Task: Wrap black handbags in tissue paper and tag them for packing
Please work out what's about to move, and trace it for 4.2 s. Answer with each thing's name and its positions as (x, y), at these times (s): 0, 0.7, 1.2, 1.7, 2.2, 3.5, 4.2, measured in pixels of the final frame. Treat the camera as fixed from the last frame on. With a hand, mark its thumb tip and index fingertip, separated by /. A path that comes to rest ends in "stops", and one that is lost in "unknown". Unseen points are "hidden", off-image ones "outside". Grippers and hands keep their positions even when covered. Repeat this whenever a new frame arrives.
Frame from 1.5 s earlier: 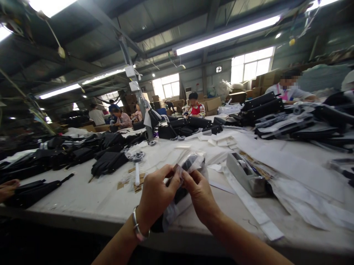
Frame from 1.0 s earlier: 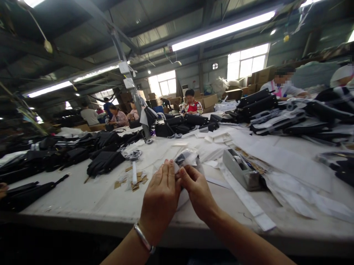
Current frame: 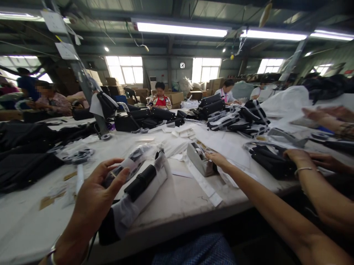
black handbag wrapped in white tissue: (134, 193) (138, 192) (138, 192) (139, 190) (137, 190) (141, 189) (140, 188)
left hand: (129, 168)/(121, 161) (128, 167)/(121, 162) (131, 168)/(122, 162) (140, 174)/(134, 166) (140, 179)/(135, 171) (143, 182)/(138, 174) (145, 185)/(133, 170)
right hand: (204, 154)/(206, 158) (214, 166)/(212, 169) (211, 169)/(209, 170) (161, 179)/(155, 178) (141, 174)/(142, 186) (144, 178)/(140, 177) (146, 172)/(143, 175)

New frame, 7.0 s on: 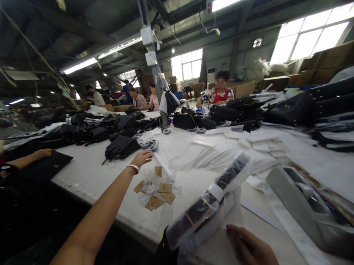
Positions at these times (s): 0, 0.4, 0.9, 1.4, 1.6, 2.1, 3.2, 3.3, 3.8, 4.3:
paper hang tag with string: hidden (154, 151) (247, 210) outside outside (275, 249) (197, 232) (198, 233) (194, 253) (187, 260)
left hand: (154, 154)/(154, 156) (161, 136)/(158, 139) (255, 125)/(233, 131) (304, 167)/(271, 165) (288, 180)/(261, 180) (251, 198)/(234, 194) (194, 228)/(191, 217) (192, 225)/(189, 215) (158, 205)/(163, 214) (167, 235)/(178, 209)

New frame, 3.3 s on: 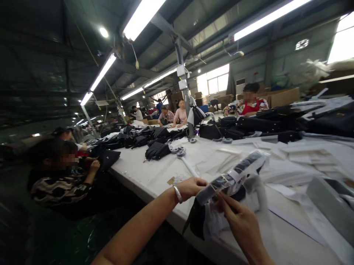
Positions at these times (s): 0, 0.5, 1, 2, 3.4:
paper hang tag with string: (219, 202) (216, 212) (210, 201) (202, 188) (186, 201)
left hand: (214, 193)/(213, 193) (191, 177)/(193, 186) (198, 186)/(204, 181) (200, 190)/(205, 181) (178, 205)/(173, 201)
right hand: (218, 197)/(216, 193) (220, 217)/(214, 203) (210, 204)/(205, 200) (206, 194)/(201, 171) (203, 203)/(195, 183)

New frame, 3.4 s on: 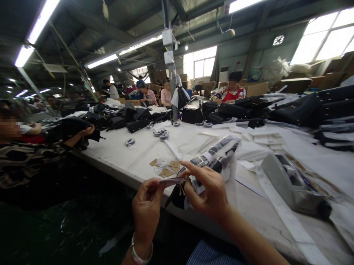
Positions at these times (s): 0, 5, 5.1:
black handbag with gold clasp: hidden (275, 71) (270, 83)
right hand: (189, 181)/(182, 162) (322, 44)/(324, 45) (320, 54)/(324, 55)

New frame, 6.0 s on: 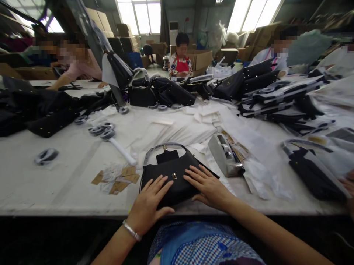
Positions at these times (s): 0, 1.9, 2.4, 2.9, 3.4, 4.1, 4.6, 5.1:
white tissue paper sheet: hidden hidden (145, 127) (171, 174) (171, 177) (172, 180) stops
right hand: (194, 194)/(184, 177) (136, 140)/(130, 131) (133, 127)/(130, 127) (168, 192)/(167, 184) (170, 190)/(164, 174) (175, 187)/(168, 176) (175, 186)/(168, 174) (179, 187)/(173, 181)

